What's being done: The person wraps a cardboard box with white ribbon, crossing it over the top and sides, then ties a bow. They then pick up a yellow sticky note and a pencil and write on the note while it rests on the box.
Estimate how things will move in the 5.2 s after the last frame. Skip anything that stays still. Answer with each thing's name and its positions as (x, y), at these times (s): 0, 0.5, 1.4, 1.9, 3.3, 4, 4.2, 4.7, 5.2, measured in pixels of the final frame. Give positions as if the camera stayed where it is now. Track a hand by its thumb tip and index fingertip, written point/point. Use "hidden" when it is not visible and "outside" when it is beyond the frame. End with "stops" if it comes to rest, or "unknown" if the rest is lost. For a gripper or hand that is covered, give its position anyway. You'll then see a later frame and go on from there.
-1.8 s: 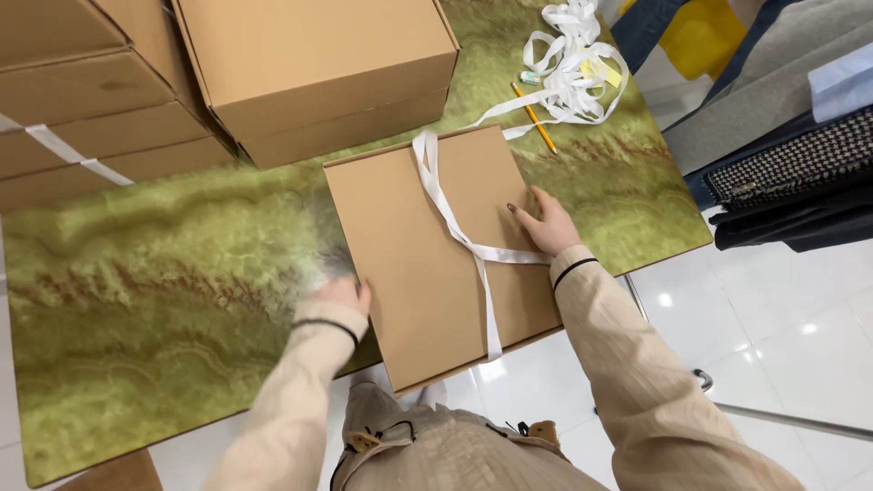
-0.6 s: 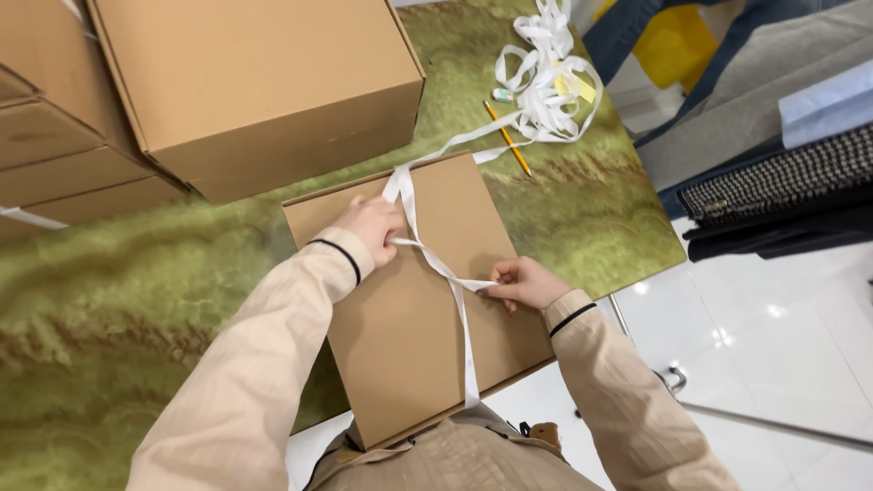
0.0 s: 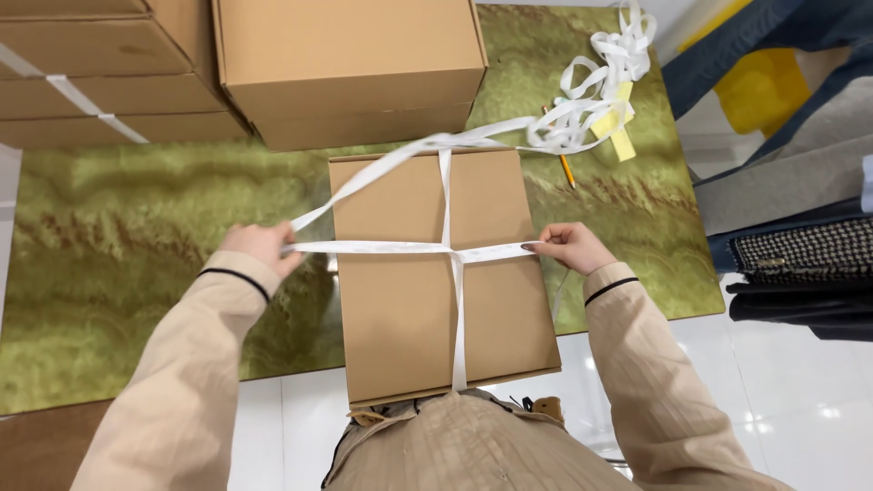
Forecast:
long white ribbon: (453, 252) (466, 254) (479, 245) (465, 231) (469, 235) (472, 239) (472, 241) (476, 239) (473, 230)
tangled bunch of white ribbon: (539, 130) (414, 145) (271, 197) (263, 194) (441, 79) outside outside (539, 53) (539, 53)
left hand: (300, 254)/(289, 245) (192, 271)/(193, 278) (42, 296)/(33, 282) (172, 244)/(171, 238) (176, 284)/(195, 289) (298, 286)/(283, 237) (310, 288)/(307, 245) (334, 281)/(337, 275) (338, 272)/(339, 278)
right hand: (532, 248)/(538, 250) (538, 230)/(555, 237) (544, 193)/(557, 205) (496, 148)/(499, 124) (489, 31)/(491, 32) outside outside (551, 106)/(549, 99) (506, 255)/(512, 243)

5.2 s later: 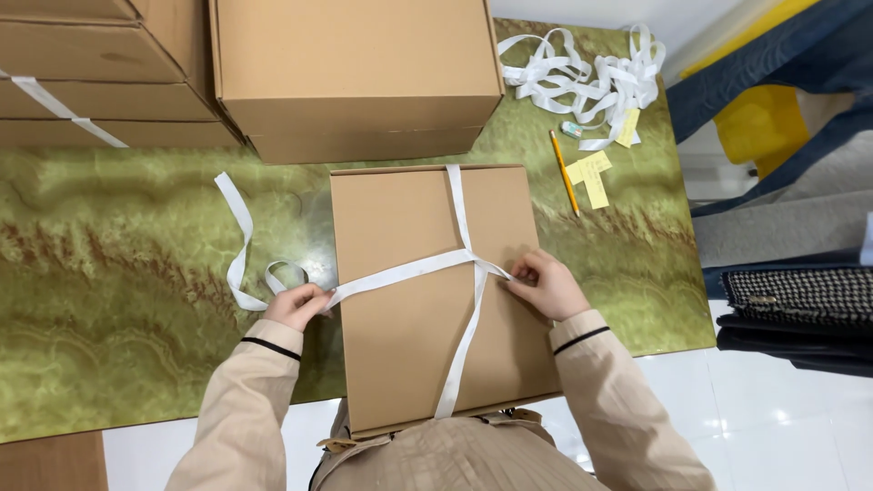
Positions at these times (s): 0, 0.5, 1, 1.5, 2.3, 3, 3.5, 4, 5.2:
long white ribbon: (475, 259) (454, 257) (432, 256) (436, 261) (433, 257) (443, 261) stops
left hand: (330, 298)/(331, 304) (282, 281)/(279, 292) (260, 289)/(257, 300) (257, 290)/(254, 298) (295, 283)/(281, 271) (343, 294)/(337, 306) (351, 289)/(348, 302) (349, 280)/(348, 293) (348, 268)/(349, 282)
right hand: (508, 288)/(514, 276) (506, 283)/(503, 285) (549, 278)/(544, 263) (579, 259)/(577, 263) (533, 244)/(532, 222) (444, 282)/(454, 286) (438, 290)/(450, 294) (427, 303)/(443, 304) (446, 331)/(457, 333)

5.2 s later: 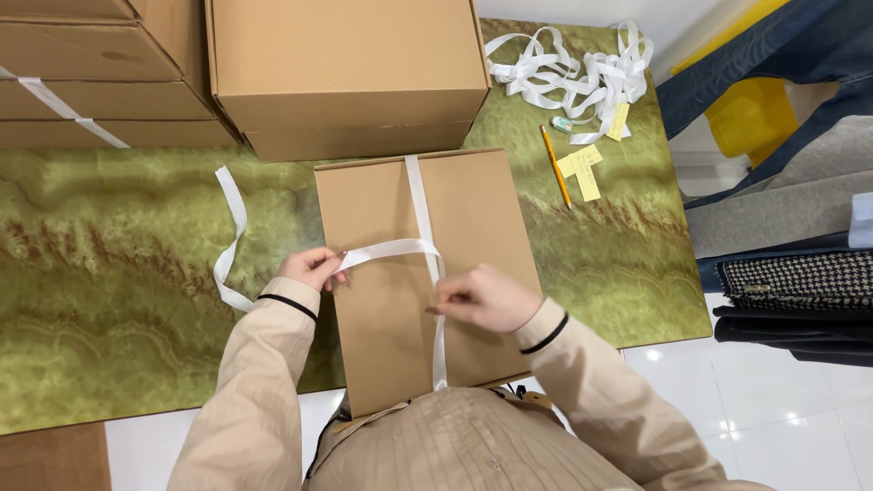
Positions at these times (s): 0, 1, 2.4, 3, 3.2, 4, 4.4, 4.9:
long white ribbon: (431, 252) (428, 259) (416, 260) (416, 261) (415, 262) (421, 260) stops
left hand: (344, 257)/(344, 271) (318, 274)/(311, 290) (311, 274)/(308, 284) (316, 276)/(313, 285) (317, 275)/(314, 286) (320, 273)/(318, 278) (326, 271)/(309, 280) (326, 274)/(324, 282)
right hand: (437, 312)/(448, 314) (598, 221)/(599, 221) (525, 237)/(532, 217) (525, 241)/(529, 248) (531, 245)/(534, 249) (525, 233)/(531, 237) stops

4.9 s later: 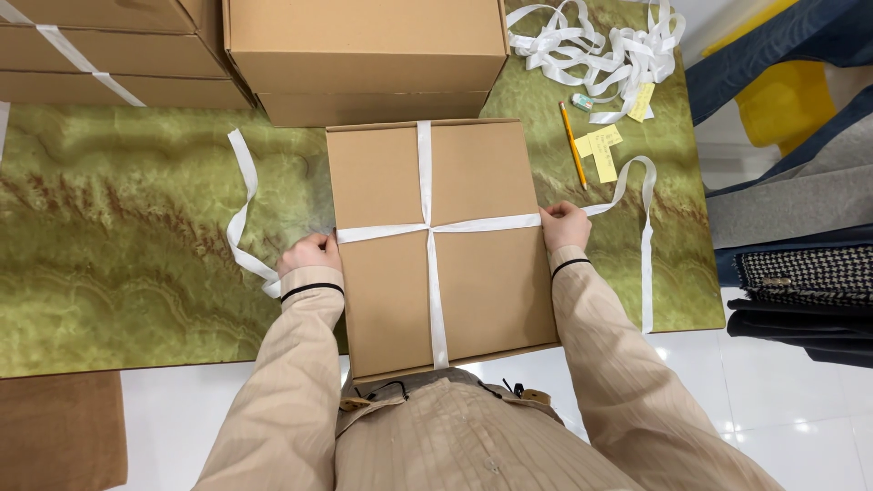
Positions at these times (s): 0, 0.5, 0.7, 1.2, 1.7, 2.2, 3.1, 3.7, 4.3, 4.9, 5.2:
flat cardboard box: (441, 245) (441, 245) (441, 245) (442, 243) (443, 246) (465, 171) (473, 252) (457, 250) stops
long white ribbon: (430, 228) (430, 228) (430, 227) (432, 227) (432, 225) (455, 194) (457, 245) (445, 248) stops
left hand: (334, 238)/(331, 246) (331, 238)/(332, 234) (329, 233)/(330, 230) (343, 197)/(324, 213) (349, 183)/(342, 221) (320, 155)/(331, 157) (289, 249)/(305, 218) (290, 236)/(323, 214) (278, 181)/(271, 184) (385, 143)/(375, 124) (385, 144)/(375, 131)
right hand: (536, 208)/(545, 214) (539, 209)/(541, 207) (544, 204)/(543, 205) (519, 183)/(533, 203) (513, 186)/(523, 194) (633, 128)/(596, 121) (636, 246)/(604, 216) (604, 233)/(585, 217) (593, 183)/(601, 180) (422, 123)/(416, 118) (421, 125)/(420, 130)

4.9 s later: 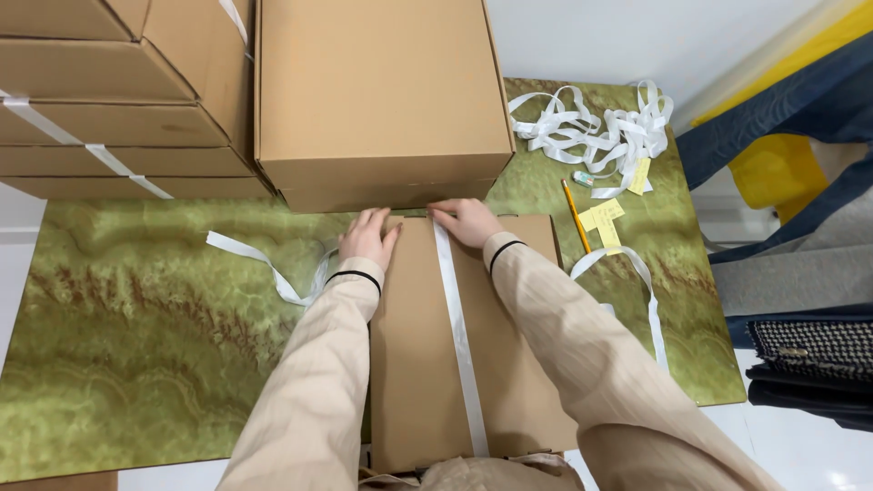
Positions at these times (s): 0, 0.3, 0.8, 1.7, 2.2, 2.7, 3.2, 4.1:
long white ribbon: (460, 334) (460, 328) (467, 331) (475, 338) (479, 339) (475, 336) stops
left hand: (398, 229)/(389, 211) (398, 230)/(389, 218) (399, 230)/(390, 217) (402, 241)/(391, 230) (405, 241)/(392, 231) (354, 252)/(337, 233) (316, 330)/(266, 341) (277, 333)/(283, 337)
right hand: (435, 213)/(428, 207) (434, 215)/(432, 218) (450, 214)/(451, 221) (463, 224)/(471, 235) (468, 223)/(477, 233) (563, 216)/(562, 209) (609, 311)/(611, 330) (639, 303)/(636, 308)

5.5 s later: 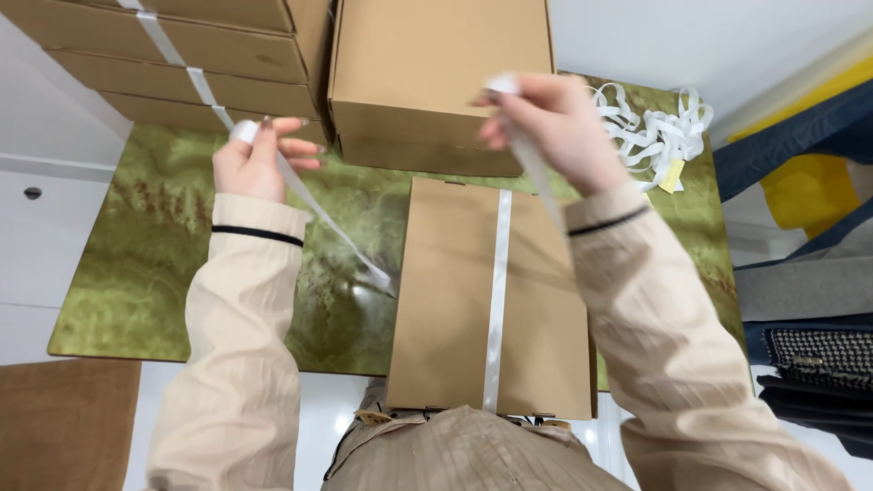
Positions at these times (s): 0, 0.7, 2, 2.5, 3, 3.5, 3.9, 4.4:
long white ribbon: (498, 293) (482, 280) (508, 251) (508, 272) (509, 299) (517, 302) (507, 294) (508, 292)
left hand: (267, 121)/(302, 125) (254, 72)/(276, 122) (465, 259)/(460, 274) (485, 279)/(482, 287) (505, 302)/(505, 306) (504, 309)/(503, 313) (438, 299)/(438, 304) (474, 300)/(469, 264)
right hand: (497, 96)/(478, 105) (365, 265)/(357, 235) (536, 224)/(548, 249) (652, 223)/(654, 250) (629, 298)/(639, 301) (531, 291)/(516, 289) (598, 273)/(579, 268) (593, 263)/(565, 263)

